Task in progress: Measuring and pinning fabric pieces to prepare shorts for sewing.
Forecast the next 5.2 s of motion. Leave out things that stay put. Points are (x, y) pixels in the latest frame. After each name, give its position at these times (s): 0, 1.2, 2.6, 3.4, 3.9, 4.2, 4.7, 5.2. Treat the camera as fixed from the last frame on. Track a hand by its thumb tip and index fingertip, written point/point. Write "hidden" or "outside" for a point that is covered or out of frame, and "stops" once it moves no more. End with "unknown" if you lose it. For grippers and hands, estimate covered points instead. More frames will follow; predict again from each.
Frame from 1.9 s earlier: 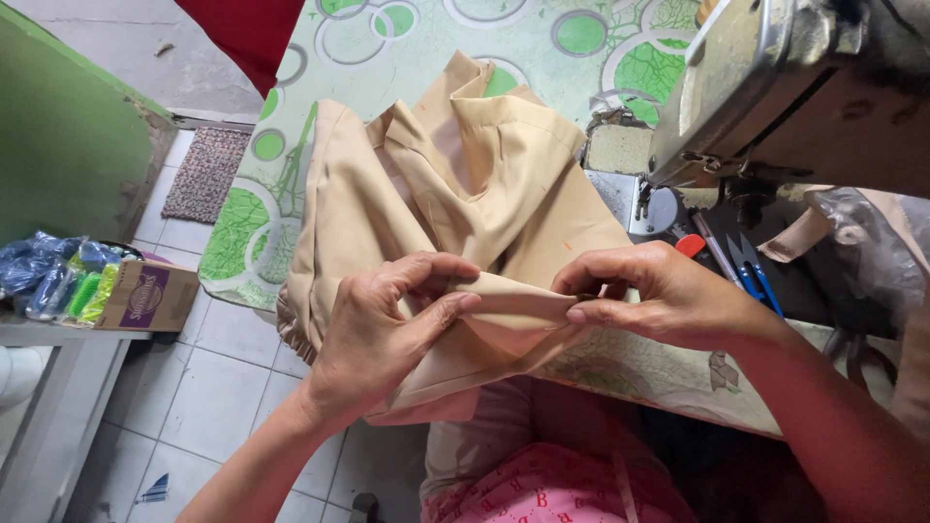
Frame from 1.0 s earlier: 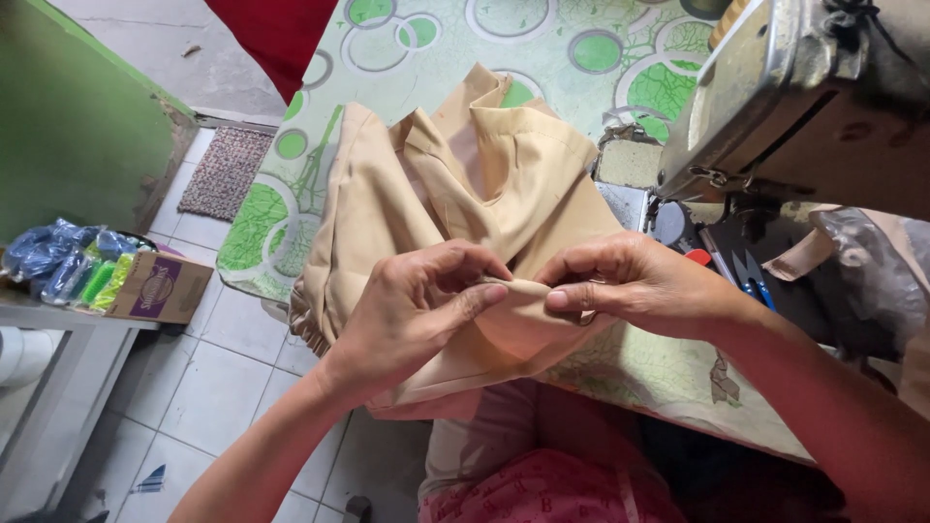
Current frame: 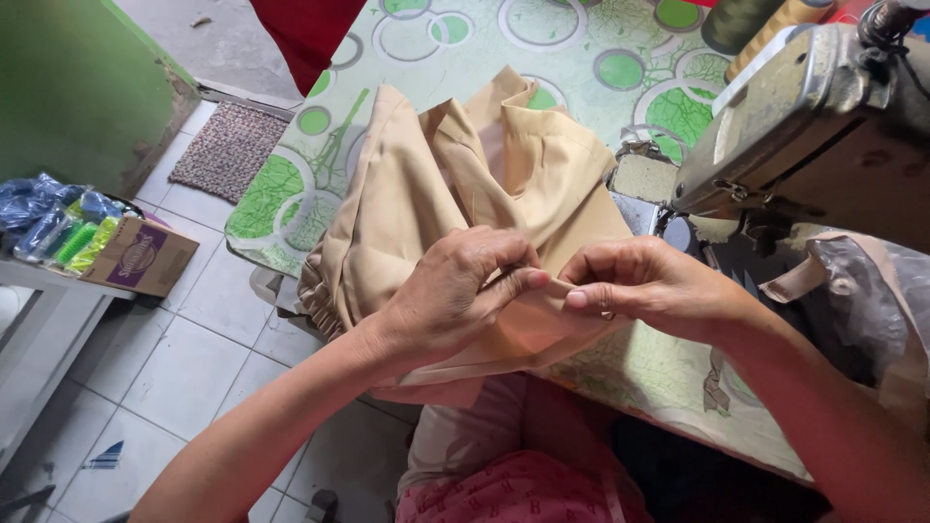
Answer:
beige fabric shorts: (472, 225) (473, 227) (473, 230) (478, 222) (490, 225) (492, 225) (497, 230) (502, 228)
left hand: (544, 270)/(526, 285) (535, 286)/(543, 269) (533, 309)/(549, 278) (544, 291)/(544, 292) (536, 269)/(538, 270) (535, 275)/(541, 278) (548, 305)/(552, 304) (560, 321)/(567, 312)
right hand: (564, 305)/(551, 305) (564, 292)/(562, 303) (563, 291)/(558, 304) (554, 307)/(546, 312) (594, 330)/(576, 304) (581, 334)/(572, 332) (577, 345)/(568, 333) (575, 346)/(565, 321)

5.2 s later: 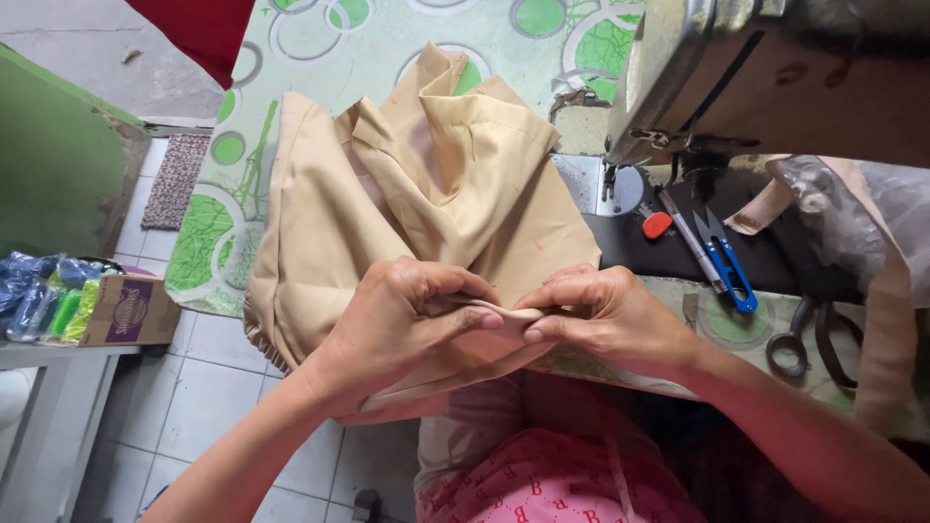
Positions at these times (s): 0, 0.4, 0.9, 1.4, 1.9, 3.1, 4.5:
left hand: (493, 320)/(499, 309) (496, 311)/(502, 304) (526, 355)/(502, 323) (504, 317)/(509, 317) (506, 311)/(511, 313) (468, 301)/(477, 287) (483, 273)/(482, 268)
right hand: (527, 334)/(513, 309) (529, 334)/(522, 326) (529, 341)/(517, 321) (529, 339)/(525, 336) (538, 333)/(523, 325) (540, 332)/(517, 306) (532, 312)/(522, 303)

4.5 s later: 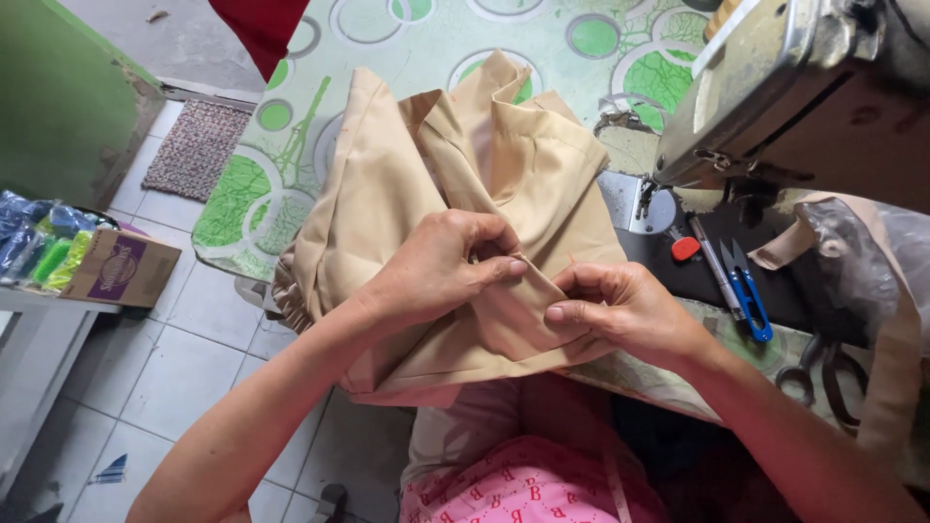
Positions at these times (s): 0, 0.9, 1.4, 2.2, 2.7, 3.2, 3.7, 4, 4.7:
beige fabric shorts: (450, 221) (437, 235) (448, 230) (465, 222) (470, 233) (460, 230) (459, 233) (468, 228) (470, 243)
left hand: (525, 269)/(524, 265) (517, 270)/(518, 262) (507, 259)/(510, 252) (494, 271)/(502, 266) (521, 367)/(515, 377) (500, 364)/(502, 379) (509, 364)/(504, 380) (515, 369)/(509, 380) (489, 339)/(507, 324)
right hand: (555, 318)/(546, 308) (520, 278)/(516, 273) (539, 310)/(530, 296) (570, 335)/(569, 318) (602, 316)/(598, 307) (597, 330)/(587, 317) (582, 368)/(559, 347) (574, 375)/(541, 354) (636, 366)/(602, 335)

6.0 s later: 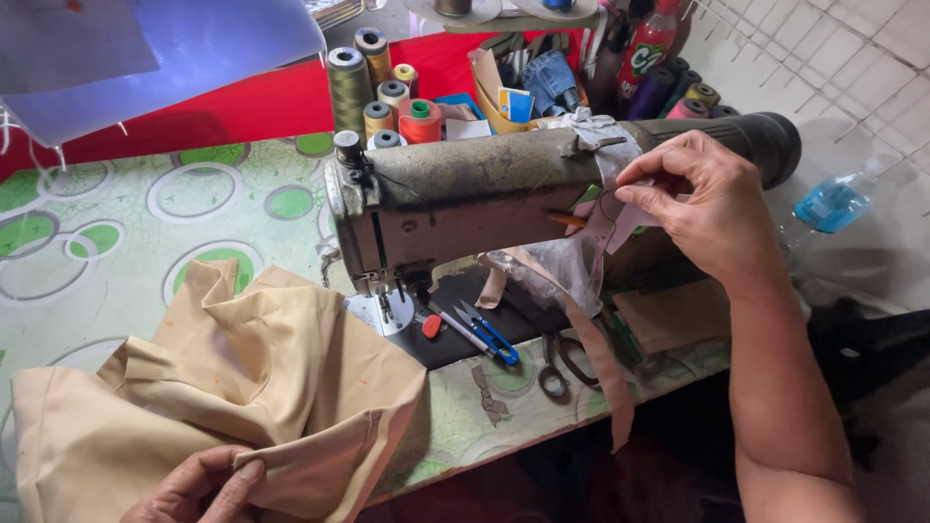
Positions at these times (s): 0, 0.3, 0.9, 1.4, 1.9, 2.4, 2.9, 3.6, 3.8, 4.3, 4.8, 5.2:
beige fabric shorts: (225, 414) (225, 417) (227, 422) (228, 424) (228, 421) (224, 418) (217, 446) (204, 452) (209, 447) (216, 438) (233, 426) (238, 424)
left hand: (257, 465)/(254, 453) (262, 465)/(257, 457) (261, 464)/(260, 457) (263, 465)/(264, 453) (261, 469)/(259, 462) (259, 464)/(258, 458) (264, 455)/(267, 455) (262, 454)/(266, 452) (268, 460)/(273, 452) (289, 480)/(284, 465) (289, 478)/(291, 470) (298, 485)/(308, 473)
right hand: (621, 190)/(622, 180) (627, 184)/(627, 179) (641, 189)/(642, 185) (640, 190)/(642, 182) (655, 187)/(646, 183) (646, 188)/(639, 186) (726, 168)/(719, 148) (327, 452)/(306, 451) (328, 450)/(308, 446) (326, 457)/(310, 448) (333, 461)/(317, 461) (321, 475)/(324, 472)

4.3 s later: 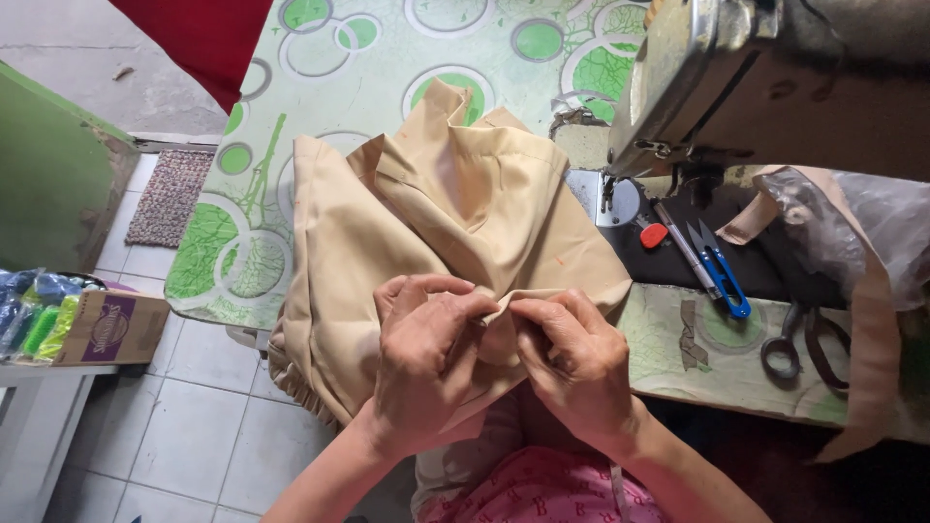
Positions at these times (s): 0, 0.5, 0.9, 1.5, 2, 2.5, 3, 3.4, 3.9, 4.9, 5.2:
beige fabric shorts: (439, 259) (452, 254) (452, 254) (458, 233) (433, 256) (315, 286) (337, 137) (346, 181) (337, 179) (352, 190) (356, 193)
red-headed sewing pin: hidden hidden (513, 326) hidden hidden hidden hidden (220, 270) stops
left hand: (495, 327)/(494, 312) (485, 323)/(489, 317) (483, 332)/(496, 325) (526, 330)/(527, 292) (513, 342)/(495, 353) (197, 284)/(221, 263) (232, 338)/(262, 331) (311, 333)/(309, 315) (397, 310)/(404, 274) (482, 265)/(475, 227) (461, 294)/(471, 251)
right hand: (521, 321)/(512, 306) (527, 328)/(517, 321) (512, 335)/(516, 333) unknown

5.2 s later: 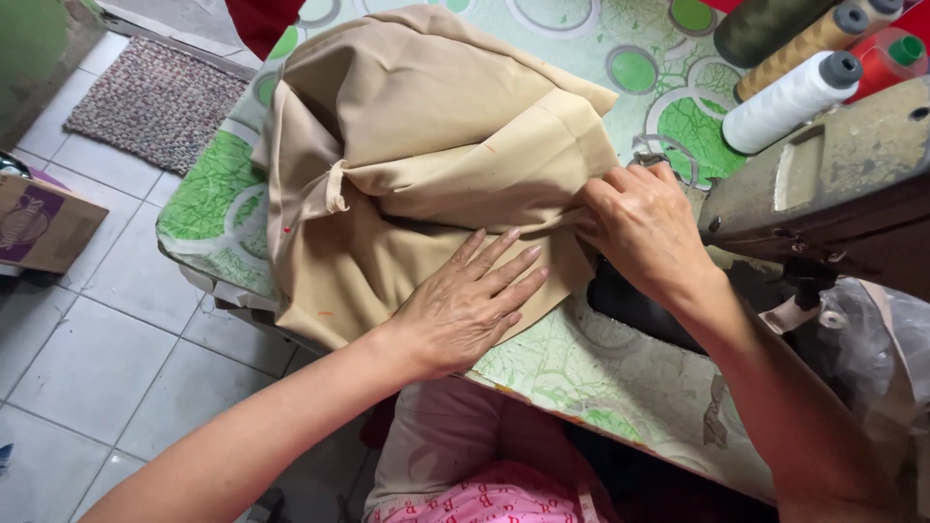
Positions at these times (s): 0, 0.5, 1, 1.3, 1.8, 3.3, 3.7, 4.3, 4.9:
beige fabric shorts: (433, 174) (438, 183) (446, 171) (454, 176) (459, 176) (460, 172) (460, 171) (453, 174) (451, 169)
left hand: (524, 315)/(548, 273) (538, 320)/(540, 298) (525, 321)/(535, 284) (498, 353)/(487, 320) (426, 313)/(439, 314) (403, 314)/(448, 297) (438, 313)/(448, 316) (455, 306)/(447, 308) (436, 277)/(428, 275)
right hand: (582, 221)/(595, 212) (534, 248)/(509, 240) (562, 242)/(547, 245) (591, 261)/(560, 269) (573, 284)/(563, 275) (569, 272)/(585, 268) (575, 268)/(560, 264) (549, 286)/(541, 263) (533, 246)/(529, 233)

